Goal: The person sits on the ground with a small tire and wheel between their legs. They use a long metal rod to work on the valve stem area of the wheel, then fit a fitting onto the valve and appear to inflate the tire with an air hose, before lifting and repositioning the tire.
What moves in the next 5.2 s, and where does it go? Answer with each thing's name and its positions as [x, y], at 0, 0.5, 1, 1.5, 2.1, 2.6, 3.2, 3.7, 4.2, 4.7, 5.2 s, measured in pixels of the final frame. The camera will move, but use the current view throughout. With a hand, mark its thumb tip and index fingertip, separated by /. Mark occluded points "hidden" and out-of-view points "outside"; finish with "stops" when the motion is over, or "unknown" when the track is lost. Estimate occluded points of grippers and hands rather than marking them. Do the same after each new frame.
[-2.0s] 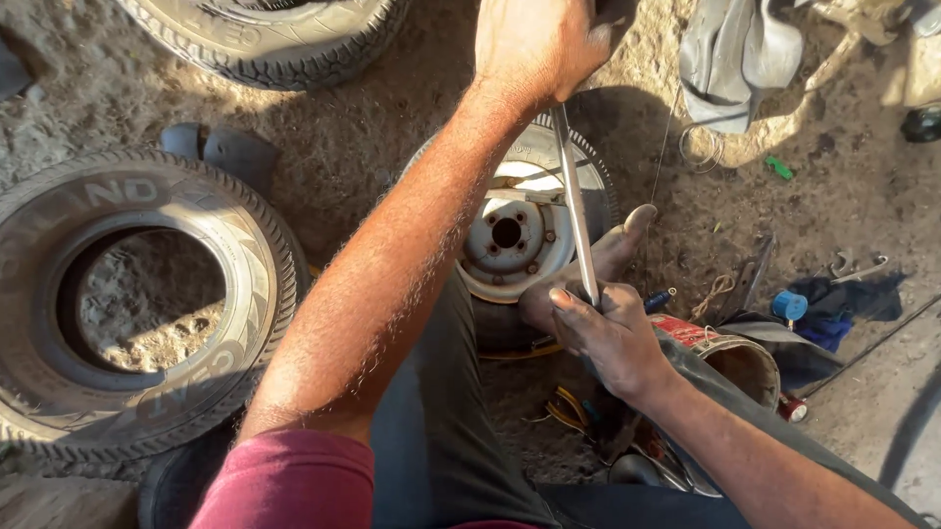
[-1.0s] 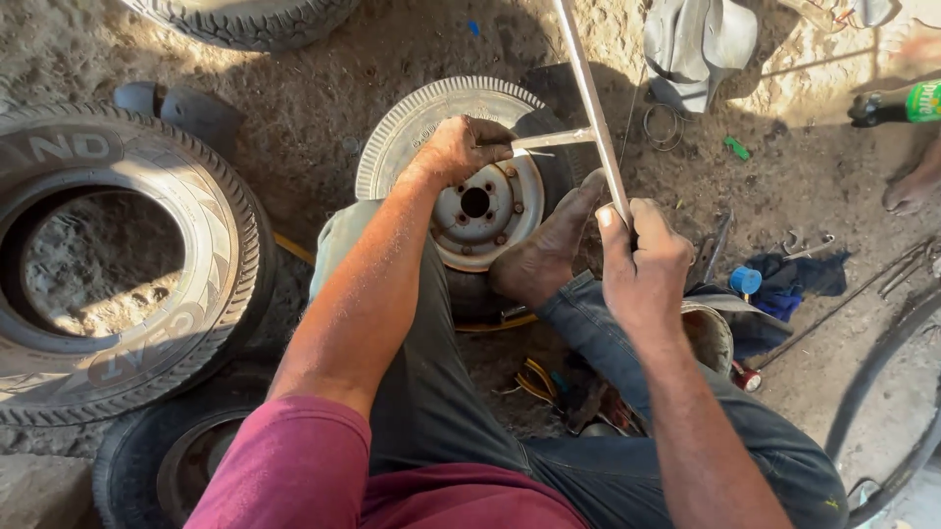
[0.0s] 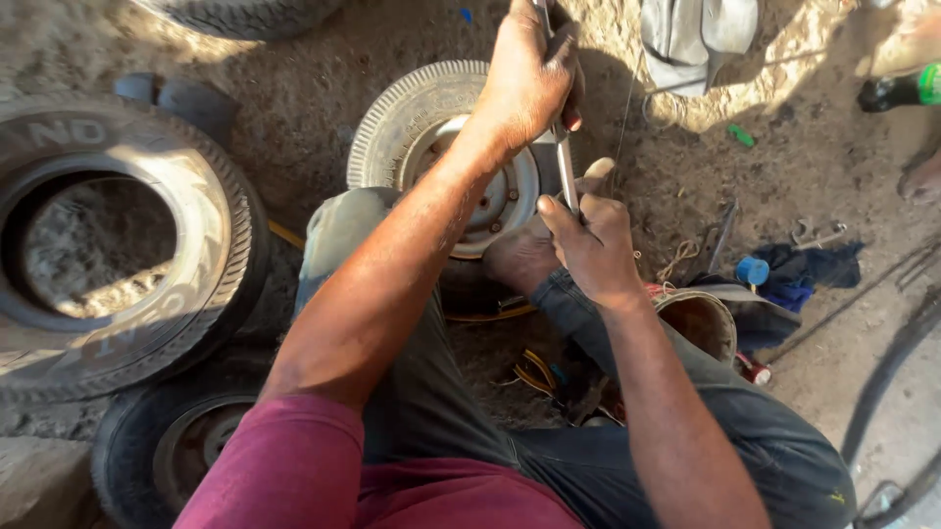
long metal T-handle socket wrench: [557, 110] [604, 120] [589, 152] [583, 117] [609, 100] [633, 173] [621, 193] [598, 197] [599, 199] [591, 230] [573, 242]
left hand: [578, 35]/[567, 25] [515, 145]/[523, 121] [534, 169]/[538, 147] [583, 65]/[565, 46] [606, 79]/[598, 63] [480, 152]/[470, 142] [485, 159]/[478, 151] [618, 155]/[612, 125] [638, 144]/[636, 128] [536, 240]/[545, 218] [520, 249]/[532, 234]
right hand: [548, 208]/[555, 237] [600, 208]/[584, 231] [605, 235]/[604, 256] [618, 183]/[642, 204] [631, 171]/[653, 195] [614, 181]/[639, 201] [613, 191]/[636, 198] [586, 267]/[589, 241] [570, 256]/[557, 260] [594, 314]/[571, 324] [583, 330]/[584, 332]

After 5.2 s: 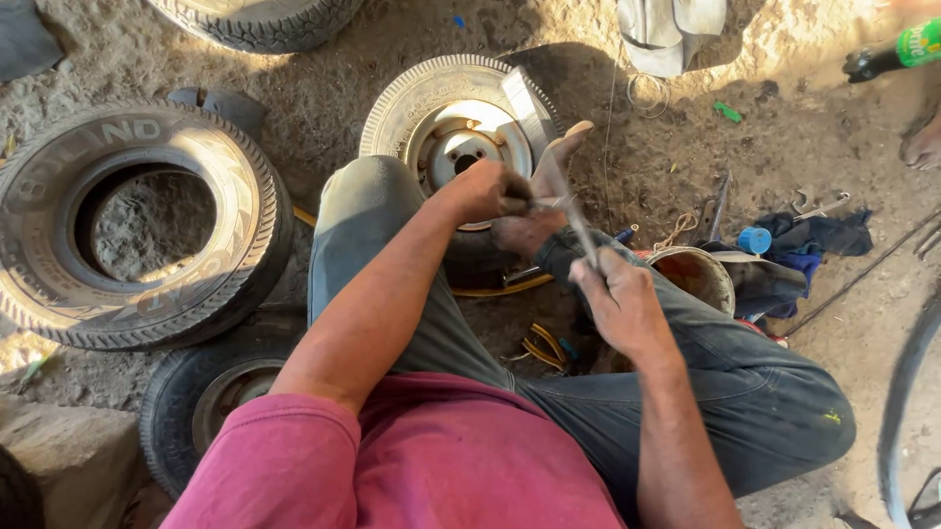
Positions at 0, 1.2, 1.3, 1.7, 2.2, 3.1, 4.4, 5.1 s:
long metal T-handle socket wrench: [563, 198] [570, 167] [568, 176] [582, 179] [520, 197] [555, 216] [573, 197] [490, 208]
left hand: [517, 215]/[528, 202] [576, 176]/[571, 115] [540, 208]/[546, 164] [517, 212]/[526, 186] [487, 228]/[497, 210] [638, 123]/[646, 110] [496, 216]/[498, 203] [469, 229]/[472, 213]
right hand: [574, 270]/[577, 276] [577, 232]/[598, 245] [576, 233]/[583, 243] [602, 234]/[604, 241] [557, 270]/[546, 259] [474, 294]/[481, 271] [582, 245]/[593, 255] [527, 267]/[539, 272]

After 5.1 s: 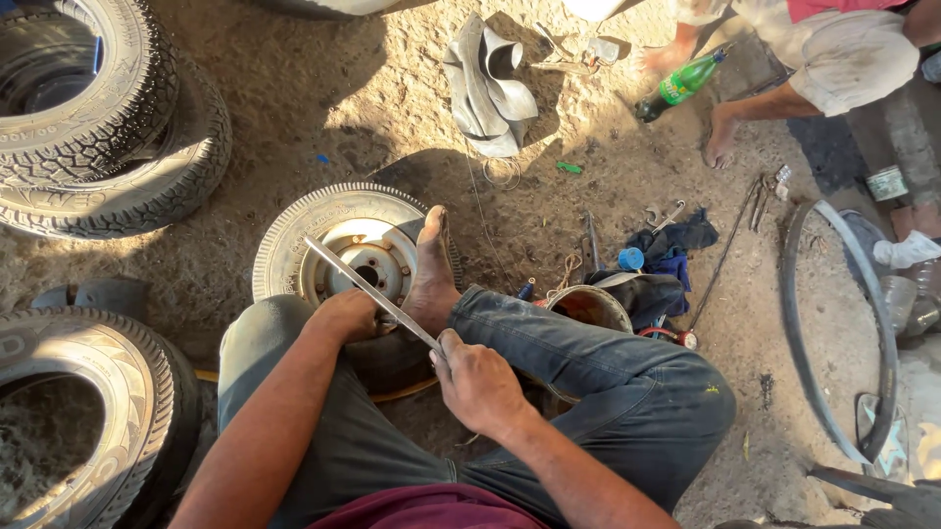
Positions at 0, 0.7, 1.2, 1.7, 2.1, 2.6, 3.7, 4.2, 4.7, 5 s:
long metal T-handle socket wrench: [391, 309] [374, 293] [394, 285] [395, 285] [405, 279] [389, 284] [373, 289] [378, 299] [432, 274] [611, 249]
left hand: [382, 332]/[382, 316] [372, 190]/[361, 197] [412, 188]/[400, 188] [342, 192]/[359, 211] [346, 311]/[362, 294] [339, 282]/[354, 275] [342, 203]/[330, 187] [390, 288]/[392, 293] [465, 281]/[455, 264] [586, 231]/[588, 261]
right hand: [435, 353]/[448, 353] [439, 365]/[435, 349] [436, 365]/[431, 343] [435, 369]/[441, 343] [418, 338]/[410, 320] [395, 343]/[383, 330] [403, 379]/[413, 349] [474, 409]/[474, 392] [445, 362]/[454, 345] [499, 350]/[497, 362]

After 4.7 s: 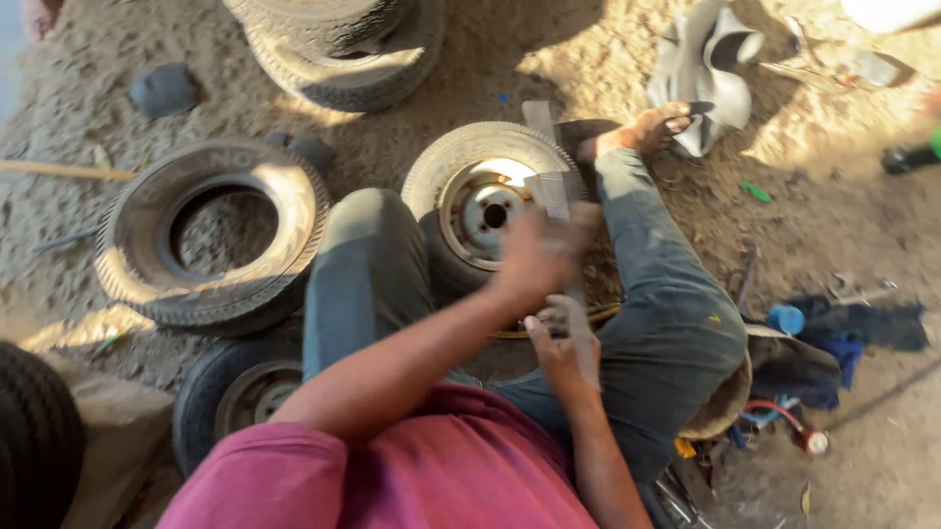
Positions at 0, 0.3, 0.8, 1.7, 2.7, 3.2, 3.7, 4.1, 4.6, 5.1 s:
long metal T-handle socket wrench: [560, 235] [743, 276] [882, 336] [597, 113] [645, 171] [661, 191] stops
small tire on white steel rim: [494, 215] [494, 215] [500, 216] [509, 217] [501, 217] [502, 226] [491, 170] [486, 165] [479, 168] [461, 181]
left hand: [589, 249]/[587, 230] [748, 234]/[734, 275] [455, 242]/[459, 212] [480, 256]/[481, 219] [491, 249]/[496, 236] [504, 256]/[505, 243] [498, 199]/[494, 180] [508, 209]/[497, 174] [509, 204]/[485, 167] [479, 221]/[465, 199]
right hand: [536, 319]/[551, 308] [592, 330]/[585, 342] [889, 302]/[783, 309] [576, 217]/[542, 244] [753, 242]/[729, 250] [544, 268]/[562, 275] [610, 188]/[614, 193] [583, 202]/[584, 203] [736, 287]/[723, 287] [550, 366]/[569, 358]

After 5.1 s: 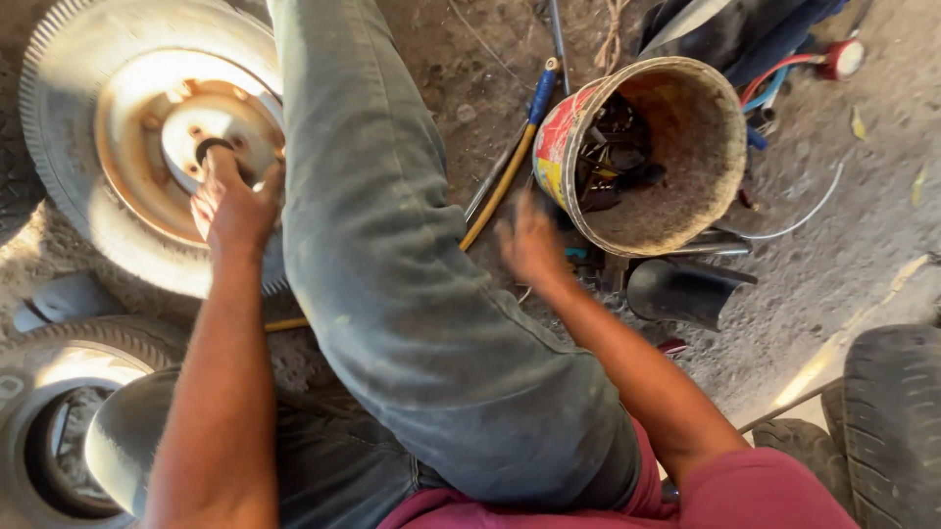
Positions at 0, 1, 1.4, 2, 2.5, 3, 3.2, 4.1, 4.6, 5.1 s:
small tire on white steel rim: [206, 150] [223, 178] [220, 173] [212, 175] stops
left hand: [282, 169]/[239, 162] [309, 188]/[285, 194] [310, 177]/[286, 166] [301, 180]/[288, 164] [313, 183]/[304, 149] [309, 183]/[301, 168] [311, 183]/[290, 159] [261, 152]/[225, 147] [273, 151]/[275, 154] [260, 153]/[249, 135]
right hand: [504, 223]/[516, 197] [521, 217]/[523, 207] [403, 186]/[391, 173] [303, 160]/[292, 159] [276, 169]/[243, 158] [270, 151]/[266, 142] [272, 155]/[269, 145] [299, 164]/[295, 156] [296, 163]/[295, 160] [291, 166]/[289, 162]

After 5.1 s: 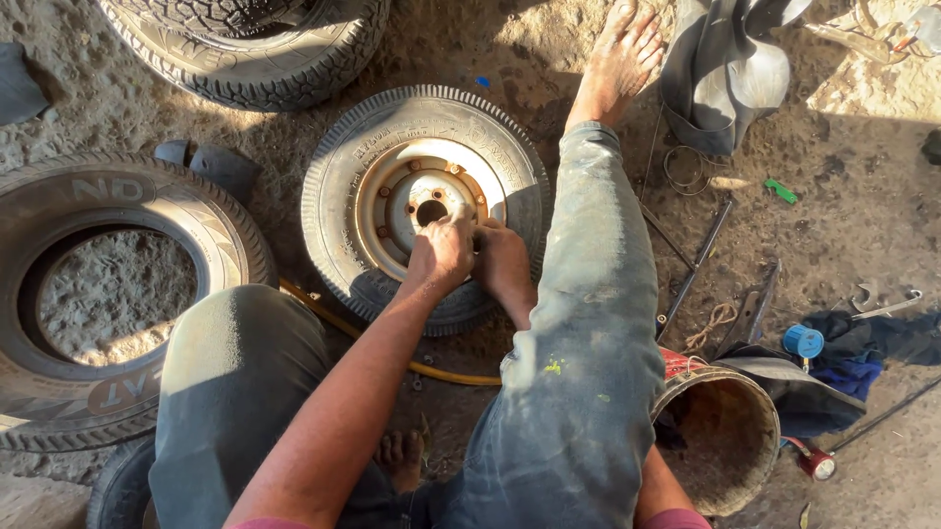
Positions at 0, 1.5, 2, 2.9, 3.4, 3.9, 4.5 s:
left hand: [468, 227]/[469, 211] [469, 229]/[469, 212] [467, 226]/[451, 207] [469, 256]/[469, 240] stops

